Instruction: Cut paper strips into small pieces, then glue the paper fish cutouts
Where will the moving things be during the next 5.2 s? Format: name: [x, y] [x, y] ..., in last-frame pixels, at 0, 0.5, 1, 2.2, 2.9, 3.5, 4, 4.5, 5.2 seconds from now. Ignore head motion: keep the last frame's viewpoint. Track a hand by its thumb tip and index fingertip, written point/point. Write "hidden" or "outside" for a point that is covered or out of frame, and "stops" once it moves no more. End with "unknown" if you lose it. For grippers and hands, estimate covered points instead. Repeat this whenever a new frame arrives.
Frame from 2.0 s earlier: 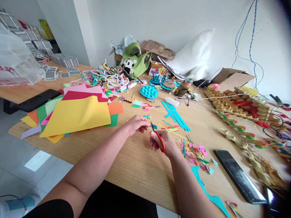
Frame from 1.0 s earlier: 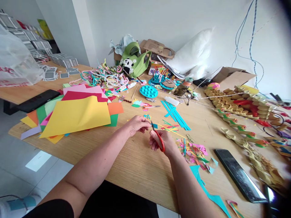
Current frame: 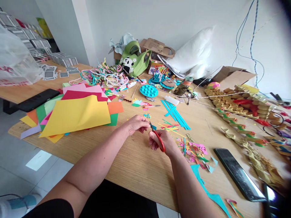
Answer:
red-handled scissors: [158, 136] [158, 136] [158, 136] [158, 134] [158, 134] [158, 134] [158, 134] [158, 135] [167, 131]
right hand: [148, 132]/[151, 141] [147, 131]/[152, 142] [147, 131]/[150, 139] [148, 128]/[150, 137] [149, 128]/[151, 136] [149, 128]/[151, 137] [149, 129]/[152, 138] [148, 129]/[152, 138] [155, 124]/[156, 129]

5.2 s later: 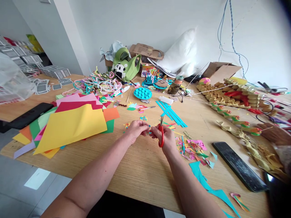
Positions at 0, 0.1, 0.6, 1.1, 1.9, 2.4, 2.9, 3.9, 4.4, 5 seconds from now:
red-handled scissors: [162, 131] [164, 131] [161, 131] [161, 132] [163, 131] [157, 135] [154, 136] stops
right hand: [150, 126]/[153, 131] [153, 126]/[155, 128] [149, 129]/[153, 129] [150, 130]/[153, 129] [152, 127]/[156, 127] [149, 127]/[149, 135] [146, 129]/[146, 138] [145, 130]/[147, 138] [144, 132]/[148, 139] [144, 132]/[149, 140]

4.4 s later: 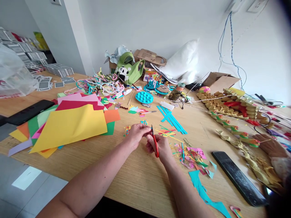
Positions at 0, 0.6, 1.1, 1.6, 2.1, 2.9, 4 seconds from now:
red-handled scissors: [155, 141] [155, 141] [155, 142] [155, 142] [160, 139] [166, 136] [176, 135]
left hand: [153, 130]/[151, 131] [153, 129]/[151, 131] [153, 130]/[151, 131] [151, 129]/[150, 130] [149, 127]/[147, 128] [121, 133]/[123, 136] [149, 138]/[150, 137]
right hand: [145, 136]/[149, 144] [145, 137]/[149, 145] [145, 137]/[149, 145] [145, 137]/[150, 145] [152, 131]/[153, 141] [160, 128]/[158, 137] [171, 127]/[166, 133]

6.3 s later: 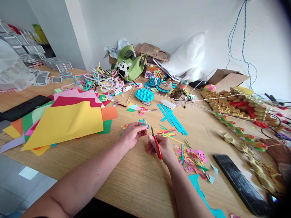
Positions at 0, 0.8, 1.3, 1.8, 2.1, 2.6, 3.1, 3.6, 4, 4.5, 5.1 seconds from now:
left hand: [149, 127]/[147, 126] [150, 130]/[147, 131] [151, 131]/[147, 132] stops

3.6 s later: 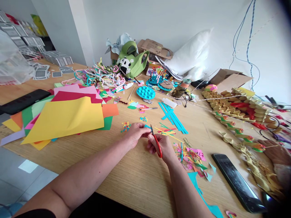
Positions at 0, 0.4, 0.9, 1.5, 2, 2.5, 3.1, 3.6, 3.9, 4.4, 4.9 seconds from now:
right hand: [147, 136]/[150, 144] [146, 136]/[149, 145] [146, 137]/[150, 146] [146, 136]/[150, 145] [146, 137]/[150, 145] [147, 136]/[149, 147] stops

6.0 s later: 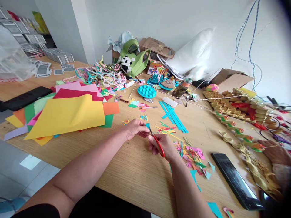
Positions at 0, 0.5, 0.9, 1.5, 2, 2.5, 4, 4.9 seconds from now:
small teal paper piece: [148, 125] [148, 126] [149, 125] [150, 125] [151, 125] [152, 125] [153, 128] [153, 130]

